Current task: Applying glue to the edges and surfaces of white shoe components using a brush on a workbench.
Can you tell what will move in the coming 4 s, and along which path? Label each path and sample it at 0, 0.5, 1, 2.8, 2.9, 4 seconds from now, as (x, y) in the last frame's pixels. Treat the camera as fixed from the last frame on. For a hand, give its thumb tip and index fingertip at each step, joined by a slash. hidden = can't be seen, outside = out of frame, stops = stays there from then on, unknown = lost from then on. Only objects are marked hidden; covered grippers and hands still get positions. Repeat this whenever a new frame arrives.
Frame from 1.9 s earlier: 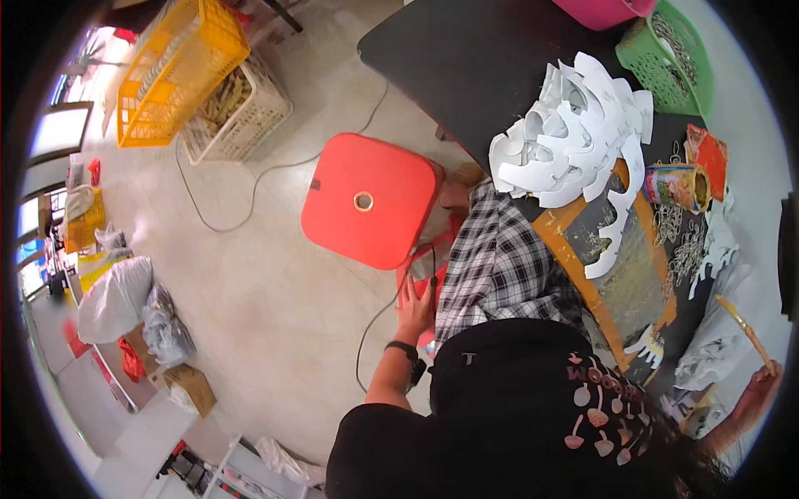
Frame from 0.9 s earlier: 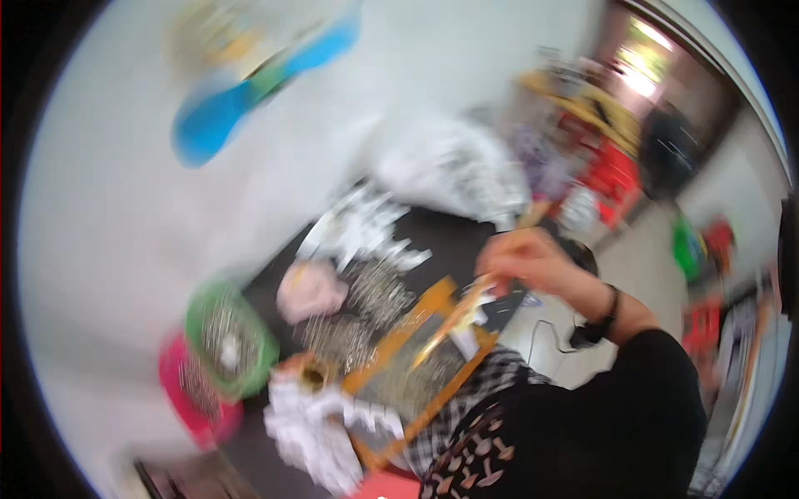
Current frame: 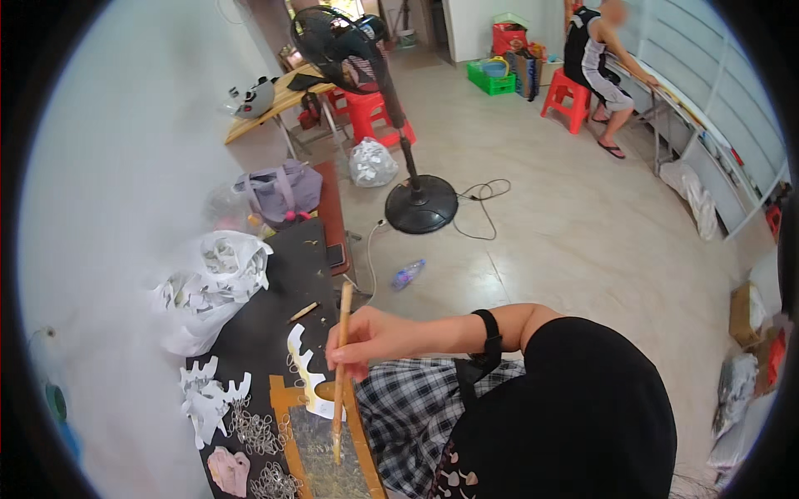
long wooden glue brush: (341, 372) (311, 404) (272, 480) outside outside (203, 437)
left hand: (404, 411)/(393, 407) (396, 454)/(389, 456) outside outside outside outside
right hand: (334, 358)/(334, 369) (304, 376)/(306, 385) (298, 457)/(302, 473) outside outside (215, 402)/(209, 418)

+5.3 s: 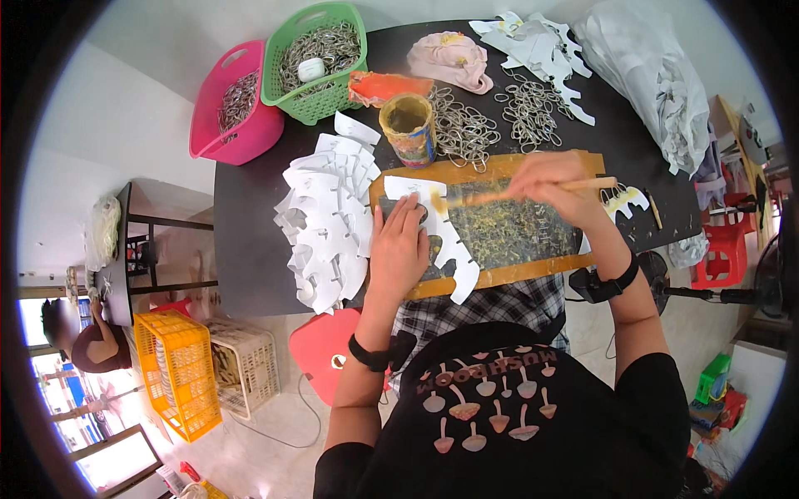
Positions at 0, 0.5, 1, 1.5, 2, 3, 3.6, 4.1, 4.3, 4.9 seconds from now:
long wooden glue brush: (524, 192) (536, 196) (552, 103) (371, 83) (429, 65) (367, 78) (396, 57) (345, 97) (372, 54) (611, 72)
open glue can: (409, 130) (409, 130) (409, 130) (409, 130) (409, 130) (409, 130) (370, 130) stops
right hand: (540, 189)/(524, 189) (551, 200)/(536, 203) (573, 90)/(565, 97) (373, 107)/(388, 96) (412, 74)/(433, 82) (345, 80)/(360, 82) (376, 63)/(387, 59) (331, 99)/(351, 95) (358, 60)/(368, 61) (672, 142)/(656, 112)

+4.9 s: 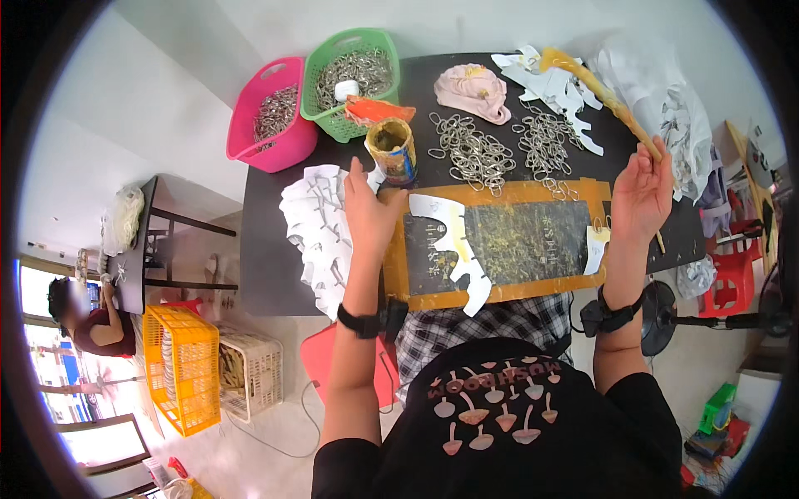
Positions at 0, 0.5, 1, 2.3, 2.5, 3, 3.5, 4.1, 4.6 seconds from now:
long wooden glue brush: (612, 104) (540, 215) (533, 193) (533, 206) (552, 234) (546, 233) (560, 243) (563, 253) (554, 256)
left hand: (402, 192)/(362, 162) (439, 240)/(433, 217) (438, 243)/(432, 216) (436, 246)/(432, 217) (435, 246)/(431, 216) (470, 309)/(464, 285) (469, 317)/(465, 296) (467, 316)/(466, 297) unknown
right hand: (667, 165)/(653, 138) (550, 203)/(542, 200) (550, 173)/(543, 182) (555, 189)/(550, 200) (561, 207)/(557, 217) (563, 214)/(558, 223) (571, 223)/(563, 232) (573, 231)/(565, 240) (572, 226)/(562, 243)

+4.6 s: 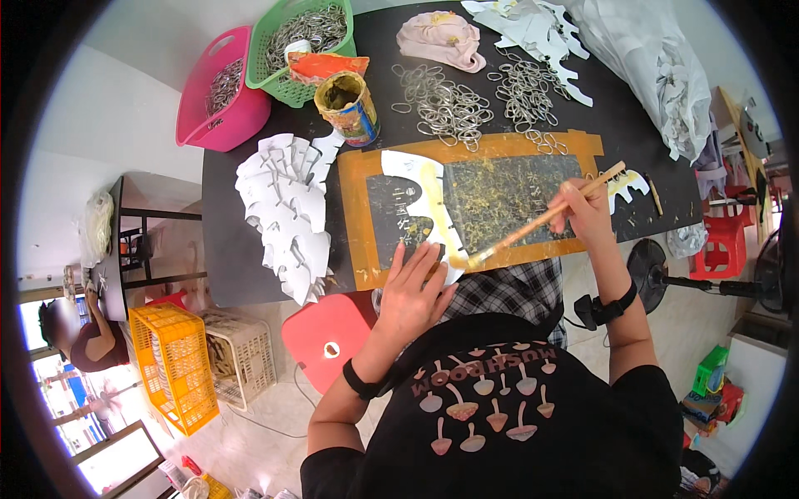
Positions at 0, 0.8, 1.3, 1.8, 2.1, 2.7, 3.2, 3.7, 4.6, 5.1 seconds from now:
long wooden glue brush: (543, 218) (547, 222) (566, 205) (545, 206) (544, 207) (549, 204) (542, 176) (532, 185) (546, 179) (624, 154)
white notched shoe component: (437, 208) (437, 208) (437, 208) (437, 208) (435, 208) (439, 209) (439, 209) (439, 209) (462, 201) (501, 196)
right hand: (564, 184)/(552, 204) (570, 188)/(558, 210) (585, 179)/(573, 198) (564, 181)/(552, 196) (567, 185)/(554, 197) (578, 190)/(571, 182) (563, 180)/(556, 174) (557, 190)/(552, 176) (591, 188)/(581, 174) (643, 206)/(641, 181)

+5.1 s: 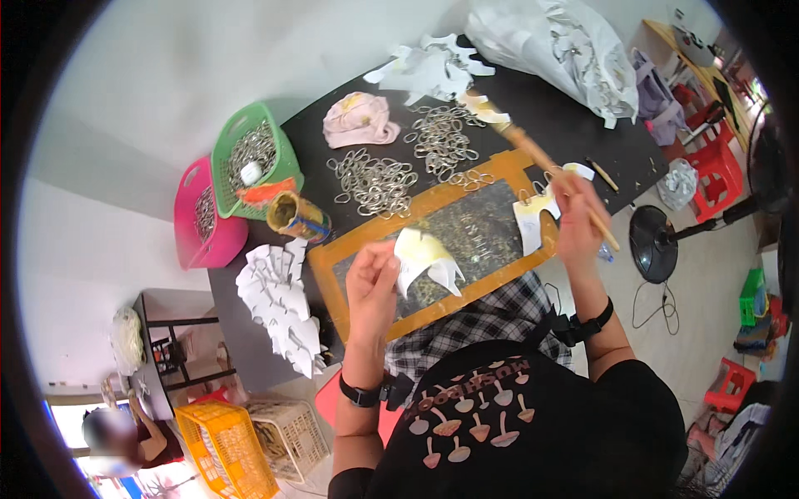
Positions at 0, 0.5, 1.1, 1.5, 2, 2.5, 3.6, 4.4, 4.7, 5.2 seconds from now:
long wooden glue brush: (539, 158) (648, 182) (626, 172) (635, 198) (633, 207) (630, 209) (620, 201) (611, 166) (609, 165) (604, 159)
white notched shoe component: (426, 253) (549, 117) (556, 136) stops
loose pile of white shoe components: (431, 70) (431, 70) (431, 70) (421, 65) (405, 64) (400, 64) (412, 65) stops
left hand: (397, 256)/(399, 239) (502, 130)/(504, 109) (468, 128)/(465, 124) (434, 93)/(419, 82) (408, 101)/(420, 91) (413, 90)/(409, 74) (534, 126)/(532, 122) (530, 124)/(528, 120) (530, 141)/(535, 139) (526, 143)/(540, 140)
right hand: (576, 199)/(568, 174) (661, 226)/(646, 197) (635, 209)/(617, 197) (642, 235)/(627, 223) (640, 238)/(624, 228) (639, 242)/(622, 232) (634, 226)/(624, 214) (619, 171)/(612, 165) (618, 167)/(610, 162) (611, 160)/(604, 156)

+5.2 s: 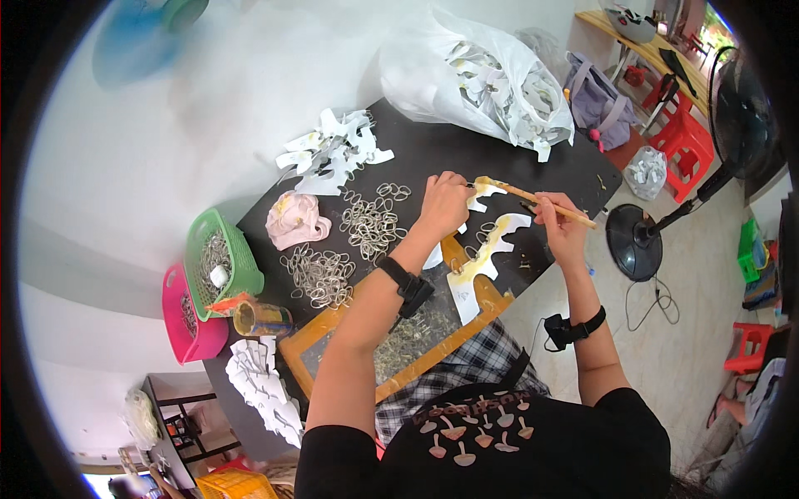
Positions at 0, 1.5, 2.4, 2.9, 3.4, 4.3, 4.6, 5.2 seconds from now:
long wooden glue brush: (537, 201) (561, 213) (565, 217) stops
oval metal ring: hidden hidden hidden (444, 199) (469, 187) stops
left hand: (459, 200)/(474, 192) (463, 199)/(478, 183) (398, 223)/(401, 215) (437, 195)/(436, 191) (461, 182)/(467, 178) (350, 272)/(351, 262) (349, 268)/(345, 262) (415, 206)/(417, 201)
right hand: (545, 200)/(537, 197) (574, 214)/(564, 210) (574, 218)/(567, 213) (572, 218)/(563, 213) (569, 218)/(560, 215) unknown

